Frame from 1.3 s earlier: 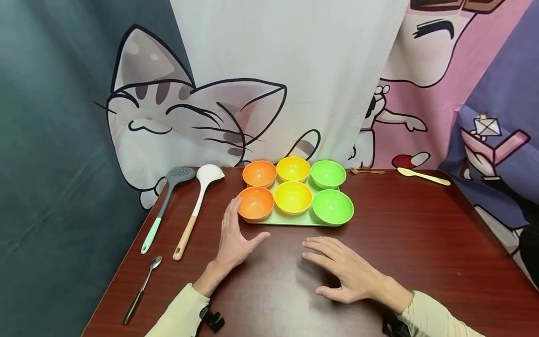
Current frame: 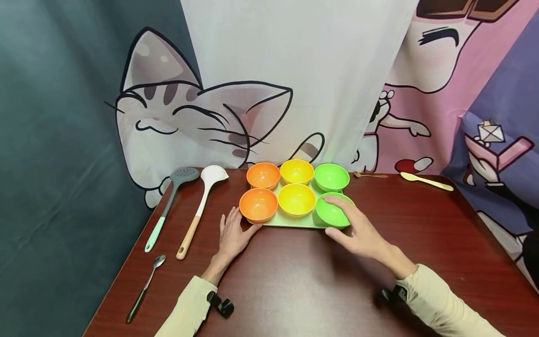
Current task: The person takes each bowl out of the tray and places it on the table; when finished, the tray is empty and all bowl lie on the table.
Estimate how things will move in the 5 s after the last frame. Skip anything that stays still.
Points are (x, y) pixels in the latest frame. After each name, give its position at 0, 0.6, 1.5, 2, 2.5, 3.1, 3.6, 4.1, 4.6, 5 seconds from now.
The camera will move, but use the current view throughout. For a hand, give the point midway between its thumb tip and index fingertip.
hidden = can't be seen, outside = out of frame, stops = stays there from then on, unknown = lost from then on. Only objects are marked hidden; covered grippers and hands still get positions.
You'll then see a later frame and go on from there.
right hand: (325, 216) (349, 175) (369, 168) (357, 173) (349, 173) (343, 172) (344, 173) (346, 172) (351, 168) (356, 166)

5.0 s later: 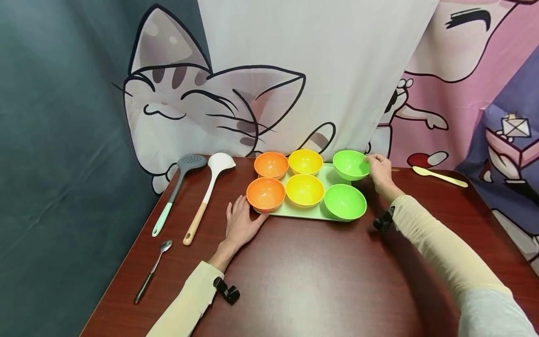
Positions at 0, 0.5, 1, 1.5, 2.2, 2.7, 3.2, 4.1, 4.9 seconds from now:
green plastic bowl: (351, 165) (364, 164) (370, 166) (372, 171) (392, 176) (410, 176) (425, 180) (457, 186) hidden
right hand: (368, 159) (379, 158) (386, 161) (389, 166) (411, 173) (432, 176) (446, 182) (479, 200) unknown

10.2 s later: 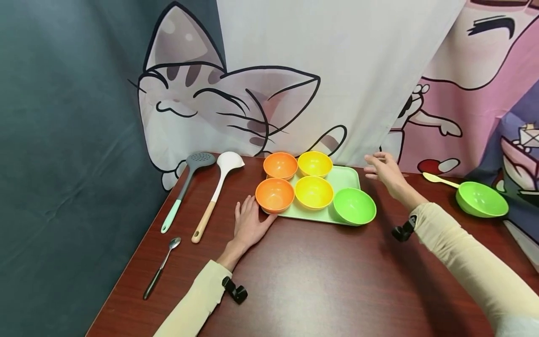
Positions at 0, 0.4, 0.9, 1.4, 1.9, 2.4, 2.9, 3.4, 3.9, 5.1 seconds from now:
yellow plastic bowl: (315, 165) (315, 165) (315, 165) (315, 165) (314, 165) (316, 164) (325, 159) (338, 157) (345, 157) (371, 172)
right hand: (371, 154) (363, 150) (344, 150) (329, 154) (324, 167) (328, 167) (339, 156) (351, 149) (356, 147) (383, 164)

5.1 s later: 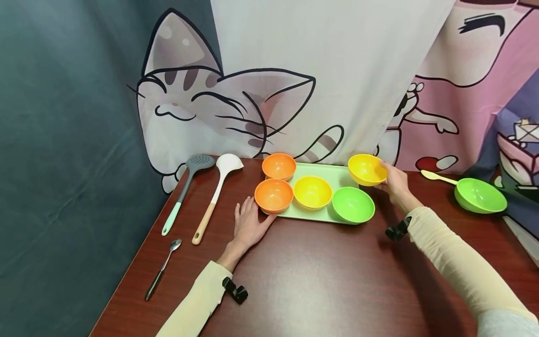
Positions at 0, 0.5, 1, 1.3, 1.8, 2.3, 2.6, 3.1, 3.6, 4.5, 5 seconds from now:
yellow plastic bowl: (368, 170) (375, 177) (380, 181) (384, 181) (386, 184) (398, 186) (409, 188) (428, 192) (436, 190) stops
right hand: (380, 162) (388, 172) (398, 177) (400, 178) (403, 180) (417, 185) (427, 189) (449, 198) (456, 200) (459, 200) (460, 201)

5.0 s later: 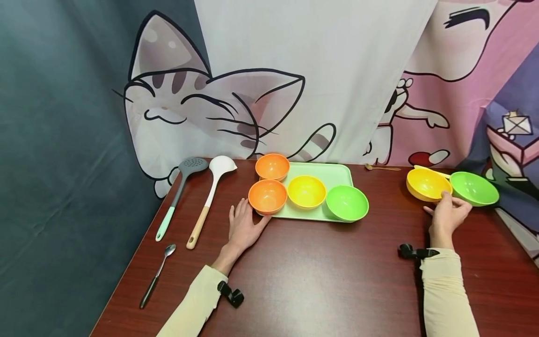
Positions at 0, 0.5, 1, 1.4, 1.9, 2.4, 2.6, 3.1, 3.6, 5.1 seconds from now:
right hand: (452, 196) (453, 203) (437, 203) (426, 201) (404, 199) (391, 195) (386, 193) (378, 186) (373, 180) (356, 157)

